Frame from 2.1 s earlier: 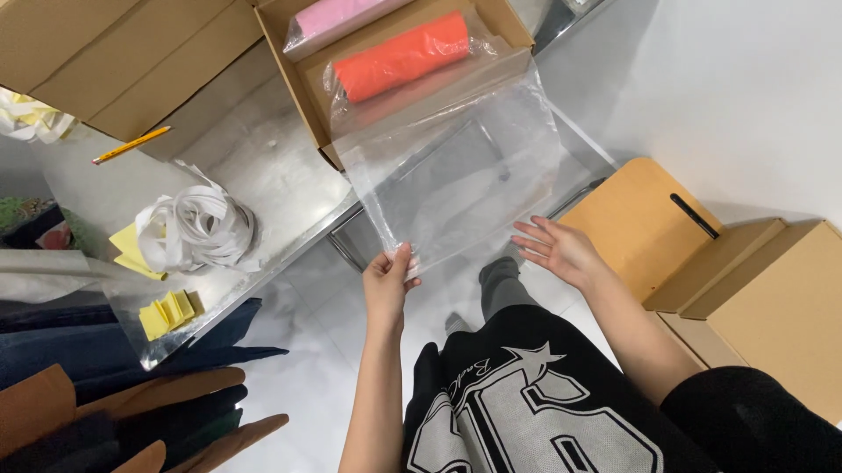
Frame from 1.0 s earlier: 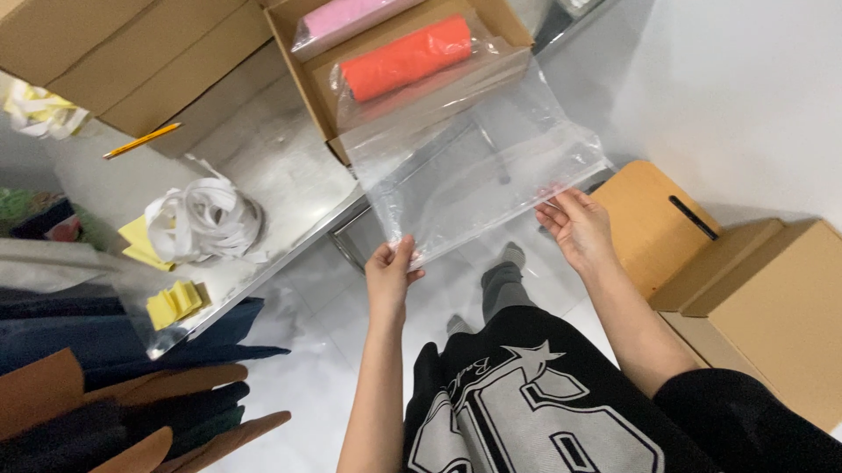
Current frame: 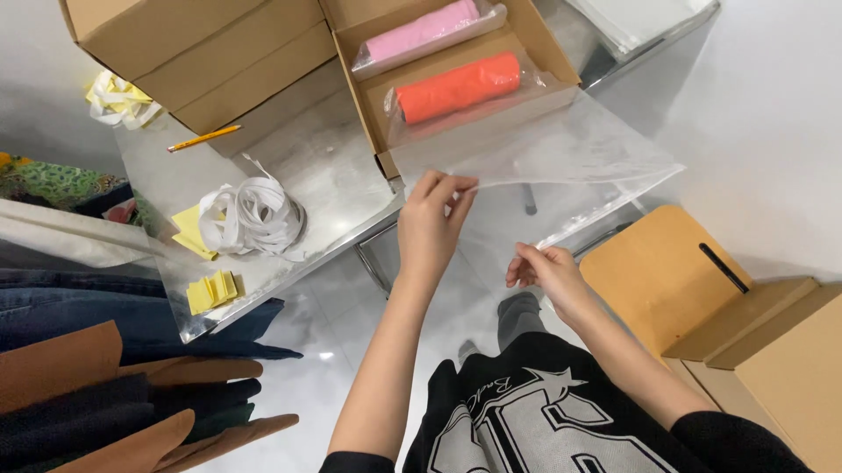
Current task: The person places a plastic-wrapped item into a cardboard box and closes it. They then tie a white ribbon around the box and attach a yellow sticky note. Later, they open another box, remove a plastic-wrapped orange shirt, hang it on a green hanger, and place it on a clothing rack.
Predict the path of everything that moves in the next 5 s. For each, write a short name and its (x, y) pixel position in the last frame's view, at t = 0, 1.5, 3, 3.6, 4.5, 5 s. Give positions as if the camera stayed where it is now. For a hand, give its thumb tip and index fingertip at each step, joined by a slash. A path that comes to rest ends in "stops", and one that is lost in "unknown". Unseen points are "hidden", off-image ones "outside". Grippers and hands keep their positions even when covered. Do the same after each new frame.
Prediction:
clear plastic bag: (516, 158) (521, 157) (439, 56) (386, 59) stops
orange polo shirt with navy collar: (458, 88) (447, 85) outside outside (582, 238) (705, 320)
left hand: (472, 194)/(474, 186) outside (291, 38)/(294, 41) (322, 79)/(292, 54) (603, 237)/(577, 229) (662, 316)/(660, 307)
right hand: (517, 245)/(511, 266) (456, 105)/(437, 75) outside outside (615, 211)/(583, 219) (752, 327)/(707, 310)

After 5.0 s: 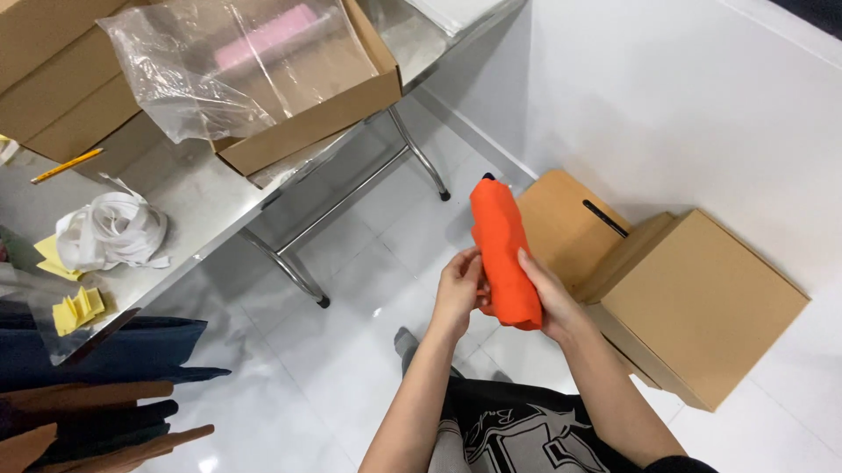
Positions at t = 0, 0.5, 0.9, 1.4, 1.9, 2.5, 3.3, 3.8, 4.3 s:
orange polo shirt with navy collar: (505, 254) (536, 291) (562, 307) (552, 306) (423, 313) (79, 461) outside outside outside
left hand: (478, 258)/(484, 252) (519, 273)/(525, 267) (558, 307)/(552, 275) (558, 285)/(549, 272) (426, 332)/(409, 309) outside outside outside outside
right hand: (510, 247)/(504, 244) (555, 286)/(556, 258) (564, 293)/(556, 282) (576, 282)/(560, 262) (430, 318)/(418, 315) (116, 358)/(89, 370) outside outside outside

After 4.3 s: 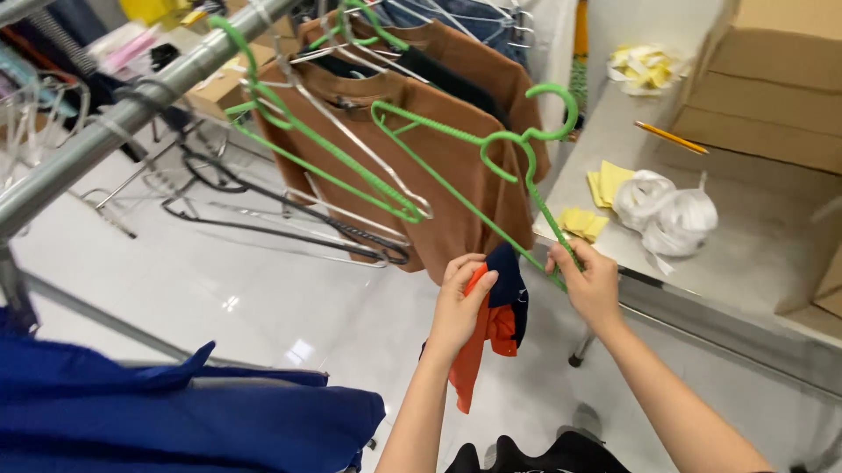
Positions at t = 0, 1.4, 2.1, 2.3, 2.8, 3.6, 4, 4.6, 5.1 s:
orange polo shirt with navy collar: (484, 322) outside outside outside outside outside outside outside outside
green plastic hanger: (489, 171) outside outside outside outside outside outside outside outside
left hand: (494, 272)/(495, 275) outside outside outside outside outside outside outside outside
right hand: (555, 244)/(547, 262) outside outside outside outside outside outside outside outside

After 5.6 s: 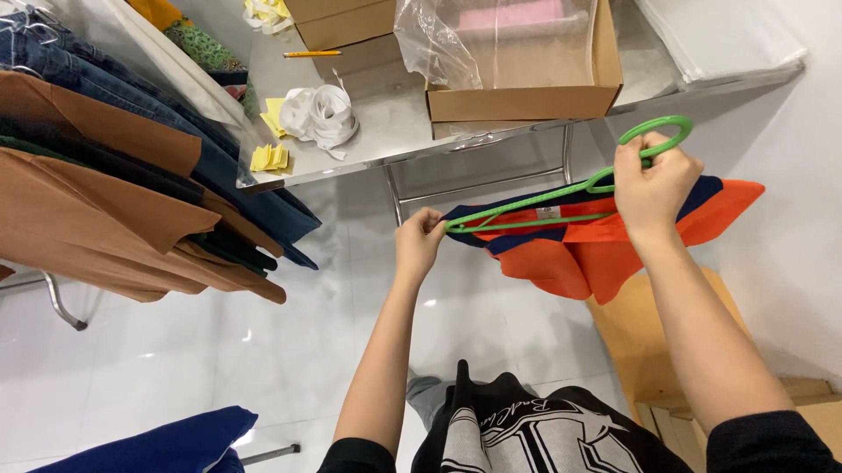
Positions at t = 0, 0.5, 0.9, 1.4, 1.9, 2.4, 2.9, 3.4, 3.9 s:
orange polo shirt with navy collar: (592, 243) (584, 267) (567, 247) (576, 238) (575, 252) (568, 250) (573, 256) (568, 268) (556, 269)
green plastic hanger: (579, 197) (569, 197) (608, 188) (626, 182) (643, 183) (624, 189) (606, 196) (575, 212) (562, 208)
left hand: (444, 226)/(442, 227) (497, 206)/(489, 208) (536, 227)/(522, 225) (438, 210)/(444, 206) (442, 207)/(450, 208) (419, 188)/(422, 196) (431, 197)/(429, 182) (497, 244)/(489, 223) (506, 234)/(498, 217)
right hand: (637, 142)/(645, 178) (565, 160)/(581, 176) (618, 149)/(611, 174) (652, 142)/(646, 182) (669, 145)/(683, 190) (645, 154)/(645, 190) (633, 160)/(632, 192) (588, 170)/(594, 198) (570, 167)/(576, 195)

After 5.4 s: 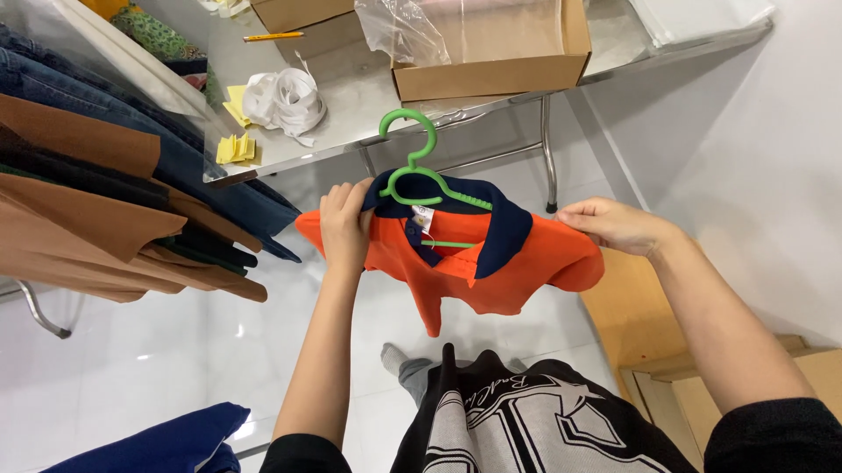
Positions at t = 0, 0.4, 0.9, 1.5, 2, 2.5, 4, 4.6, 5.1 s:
orange polo shirt with navy collar: (454, 252) (448, 252) (453, 241) (455, 227) (456, 226) (463, 226) (224, 250) outside outside
green plastic hanger: (418, 187) (424, 199) (426, 196) (395, 174) (425, 172) (454, 162) (71, 184) outside outside
left hand: (372, 196)/(373, 187) (375, 199)/(375, 191) (386, 223)/(381, 215) (362, 198)/(361, 195) (381, 197)/(381, 186) (408, 187)/(406, 178) (29, 317)/(32, 317) (14, 311)/(17, 313) (17, 315)/(22, 306)
right hand: (564, 219)/(549, 229) (552, 241)/(544, 249) (571, 176)/(573, 182) (583, 193)/(597, 191) (577, 196)/(561, 165) (559, 172)/(545, 159) (177, 174)/(191, 186) outside outside

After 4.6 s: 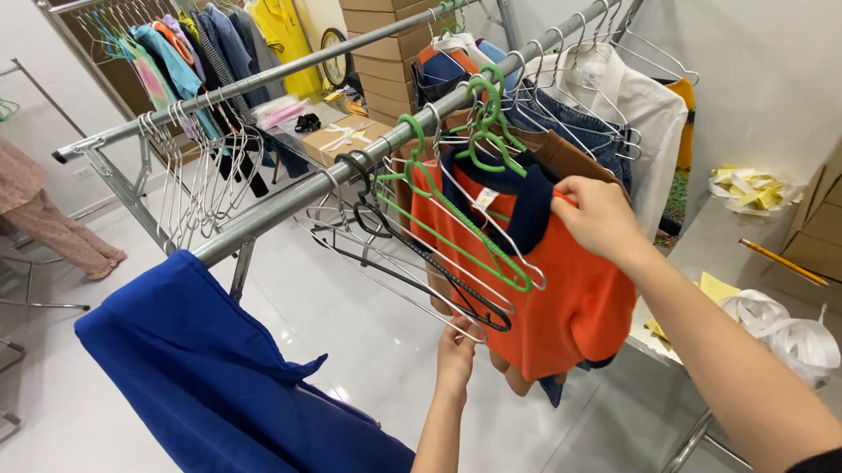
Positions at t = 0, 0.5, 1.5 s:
orange polo shirt with navy collar: (533, 269) (491, 264) (496, 263)
green plastic hanger: (491, 147) (451, 140) hidden
left hand: (478, 326)/(474, 326) (473, 328)/(479, 323) (692, 418)/(703, 425)
right hand: (559, 199)/(553, 207) (502, 192)/(498, 198) outside/(786, 467)

